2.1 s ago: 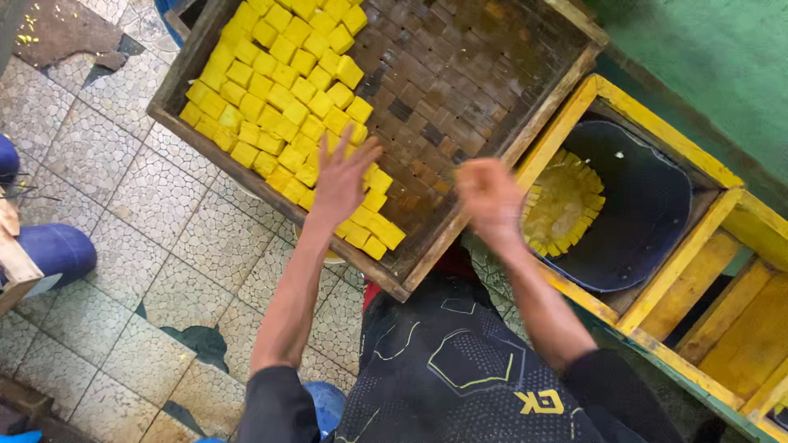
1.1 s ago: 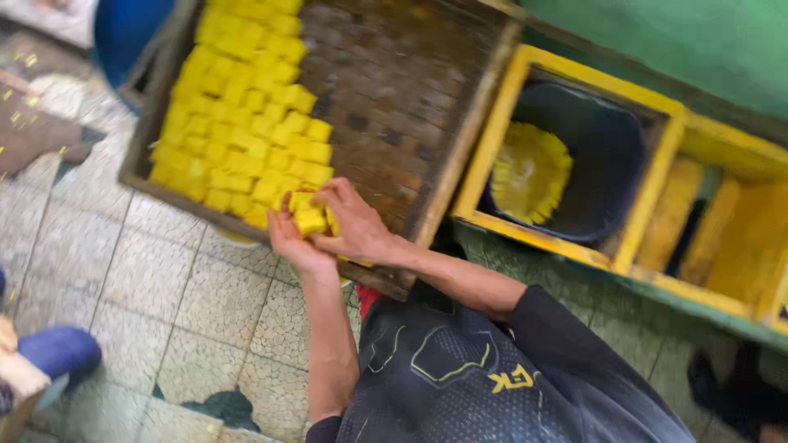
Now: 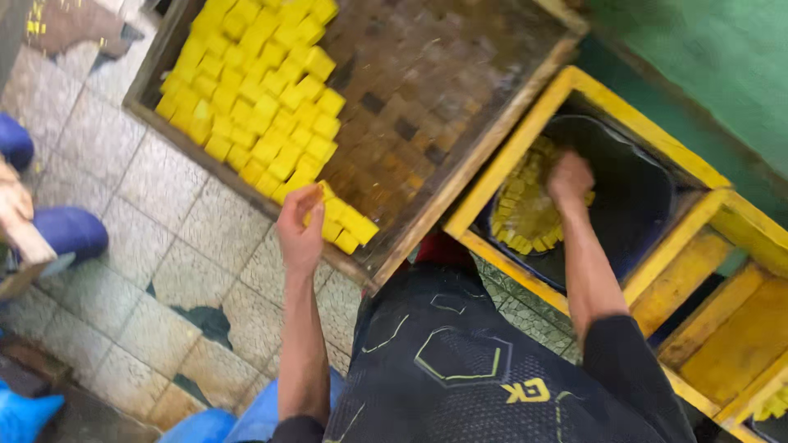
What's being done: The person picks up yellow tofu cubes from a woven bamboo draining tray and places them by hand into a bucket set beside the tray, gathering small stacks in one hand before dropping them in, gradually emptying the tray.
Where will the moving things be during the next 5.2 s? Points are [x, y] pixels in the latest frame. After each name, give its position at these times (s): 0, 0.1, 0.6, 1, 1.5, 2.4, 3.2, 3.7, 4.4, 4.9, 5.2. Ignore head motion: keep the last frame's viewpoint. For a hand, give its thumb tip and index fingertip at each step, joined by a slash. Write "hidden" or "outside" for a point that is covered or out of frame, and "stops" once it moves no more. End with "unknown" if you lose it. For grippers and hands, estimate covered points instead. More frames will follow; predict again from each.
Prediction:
stack of yellow tofu cubes: hidden hidden [308, 201] [285, 235] [306, 222] [292, 200] [303, 164] [286, 173] [272, 167] [325, 174] [471, 208]
left hand: [321, 205]/[316, 188] [324, 206]/[331, 187] [303, 212]/[308, 193] [267, 204]/[286, 196] [286, 212]/[305, 198] [275, 188]/[284, 178] [282, 152]/[286, 139] [243, 166]/[276, 147] [251, 155]/[265, 137] [277, 147]/[314, 121] [421, 210]/[438, 175]
right hand: [551, 153]/[558, 147] [515, 161]/[519, 161] [340, 248]/[349, 226] [293, 253]/[301, 227] [336, 99]/[344, 82] [299, 81]/[300, 59] [335, 103]/[338, 87] [330, 121]/[339, 107] [270, 197]/[265, 173] [324, 186]/[350, 130] [485, 199]/[480, 179]

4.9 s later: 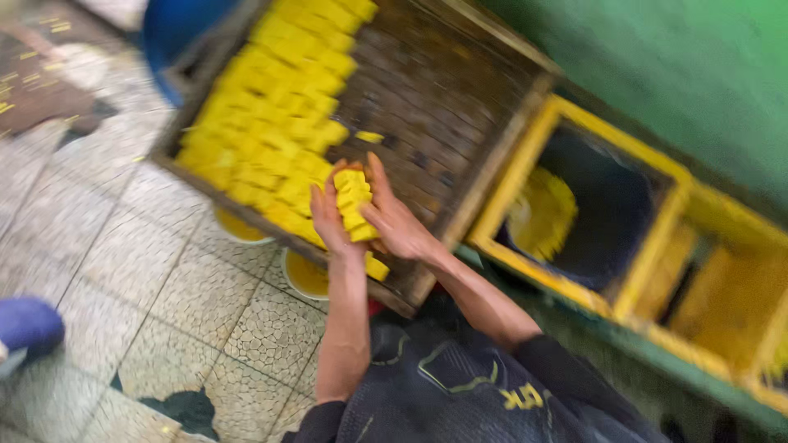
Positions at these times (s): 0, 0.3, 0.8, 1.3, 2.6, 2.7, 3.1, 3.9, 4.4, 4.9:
stack of yellow tofu cubes: [355, 204] [486, 221] hidden hidden hidden hidden hidden hidden hidden hidden
stack of yellow tofu cubes: hidden hidden hidden hidden [298, 214] [337, 210] [544, 198] hidden hidden hidden
left hand: [308, 184]/[340, 159] [458, 218]/[463, 190] [345, 237]/[350, 223] [297, 140]/[277, 113] [257, 218]/[278, 196] [306, 196]/[324, 174] [450, 221]/[459, 202] [355, 228]/[356, 213] [309, 251]/[309, 238] [292, 164]/[297, 154]
right hand: [358, 213]/[374, 163] [499, 209]/[487, 196] [499, 235]/[526, 211] [551, 153]/[556, 152] [305, 243]/[305, 195] [339, 243]/[352, 185] [535, 204]/[551, 185] [456, 76]/[464, 61] outside [311, 52]/[319, 28]

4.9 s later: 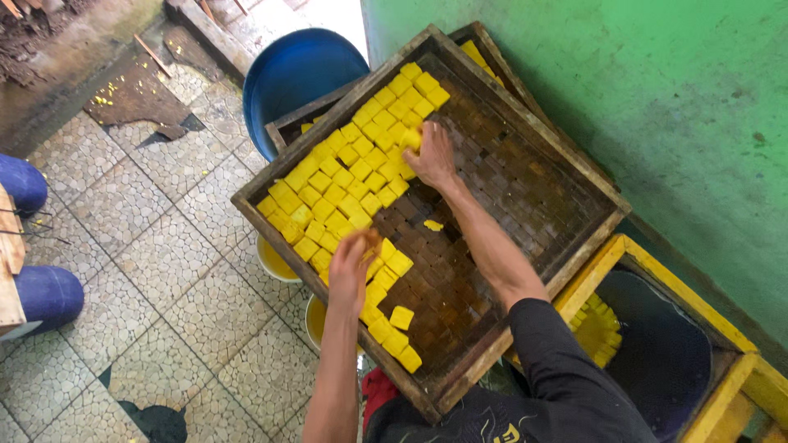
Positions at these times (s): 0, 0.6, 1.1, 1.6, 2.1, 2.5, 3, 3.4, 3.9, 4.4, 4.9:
stack of yellow tofu cubes: [411, 140] [376, 266] [354, 261] [387, 265] [580, 349] hidden hidden hidden hidden hidden hidden
stack of yellow tofu cubes: hidden hidden hidden hidden hidden hidden [402, 168] [394, 183] [389, 185] [454, 221] hidden
stack of yellow tofu cubes: hidden hidden hidden hidden hidden hidden hidden hidden hidden [394, 281] [404, 305]
left hand: [358, 240]/[364, 231] [360, 256]/[383, 251] [335, 253]/[345, 243] [349, 243]/[380, 223] [470, 297]/[475, 273] [407, 303]/[403, 283] [385, 245]/[380, 230] [387, 251]/[375, 232] [401, 266]/[395, 246] [396, 295]/[383, 269] [403, 317]/[393, 292]
right hand: [401, 144]/[414, 128] [405, 136]/[421, 128] [371, 171]/[386, 143] [381, 287]/[404, 222] [573, 334]/[594, 323] [560, 338]/[571, 328] [401, 157]/[416, 146] [391, 175]/[405, 162] [384, 180]/[399, 168] [465, 218]/[461, 195] [572, 324]/[585, 315]

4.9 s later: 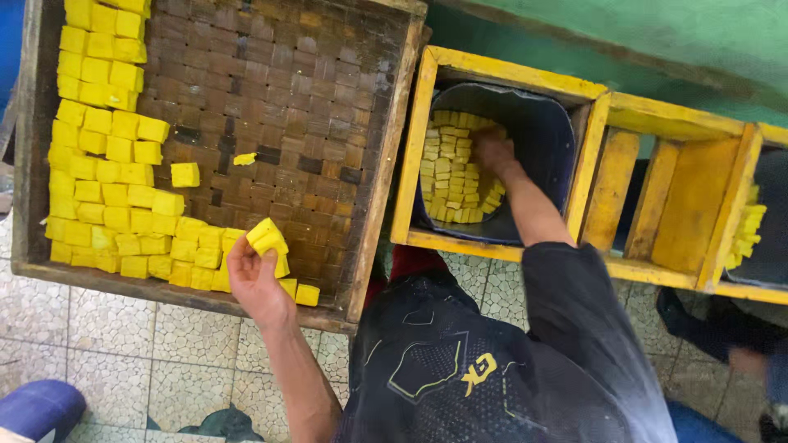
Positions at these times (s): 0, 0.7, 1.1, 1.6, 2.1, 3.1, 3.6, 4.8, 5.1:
stack of yellow tofu cubes: [267, 240] [430, 197] hidden hidden hidden hidden hidden hidden hidden
yellow tofu cube: hidden [423, 214] [363, 228] [299, 261] [249, 272] [230, 295] [256, 276] [233, 283] [187, 219]
stack of yellow tofu cubes: hidden hidden hidden hidden hidden hidden hidden outside [116, 18]
small broken tofu scrap: [245, 159] [245, 159] [245, 159] [245, 159] [199, 124] [231, 147] [247, 158] stops
left hand: [273, 252]/[248, 236] [421, 219]/[415, 192] [359, 224]/[357, 206] [289, 258]/[287, 243] [250, 277]/[241, 261] [230, 300]/[220, 284] [253, 280]/[244, 264] [231, 289]/[226, 275] [186, 222]/[174, 208]
right hand: [462, 147]/[470, 130] [444, 195]/[439, 178] [478, 133]/[476, 124] [487, 132]/[489, 126] [190, 141]/[194, 122] [238, 162]/[245, 100] [479, 166]/[483, 145] outside [93, 9]/outside

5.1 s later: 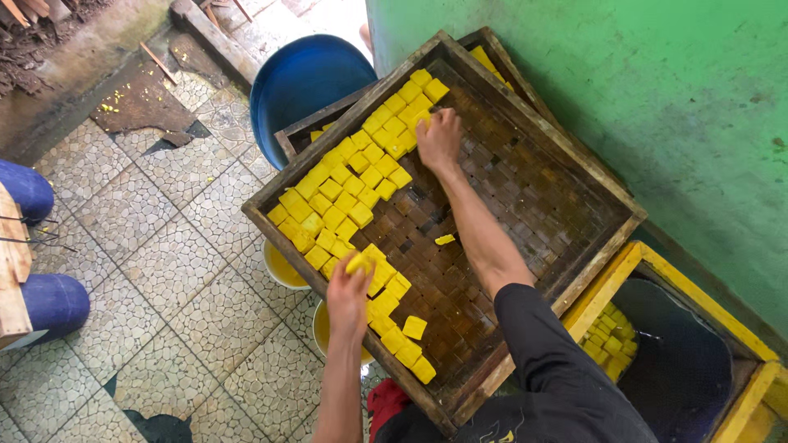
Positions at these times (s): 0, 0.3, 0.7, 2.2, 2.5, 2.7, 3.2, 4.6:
stack of yellow tofu cubes: [421, 122] [361, 207] [351, 262] hidden hidden hidden hidden hidden
left hand: [360, 267]/[355, 250] [330, 208]/[345, 198] [331, 263]/[347, 245] [493, 358]/[492, 335] [467, 362]/[464, 336] [447, 353]/[442, 332] [440, 360]/[438, 342] [394, 334]/[395, 323]
right hand: [413, 111]/[426, 101] [367, 204]/[369, 172] [398, 131]/[408, 118] [538, 389]/[545, 396] [532, 386]/[550, 389] [602, 360]/[604, 359] [583, 385]/[591, 384] [425, 193]/[435, 184]

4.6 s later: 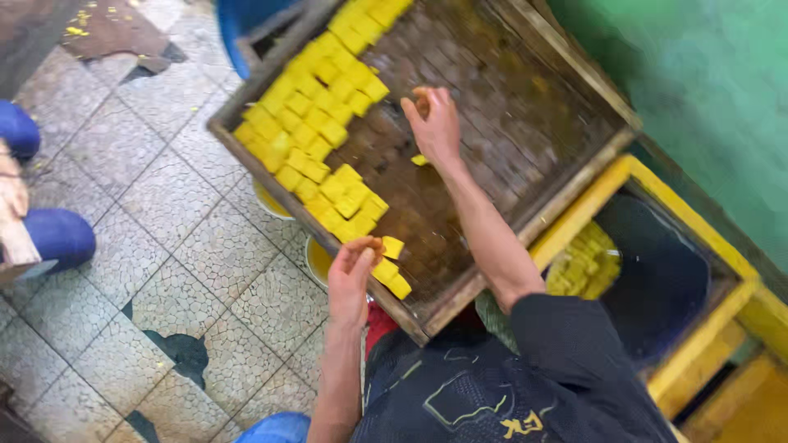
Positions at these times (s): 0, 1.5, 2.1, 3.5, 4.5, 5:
stack of yellow tofu cubes: hidden [326, 220] [299, 203] hidden hidden hidden
stack of yellow tofu cubes: hidden hidden hidden hidden outside [330, 119]
left hand: [369, 252]/[370, 242] [300, 205]/[318, 198] [253, 213]/[278, 186] [346, 263]/[336, 247] [384, 241]/[373, 226] [311, 110]/[318, 104]
right hand: [402, 103]/[415, 93] [347, 103]/[351, 94] [312, 212]/[308, 175] [578, 299]/[599, 304] outside [336, 115]/[324, 85]

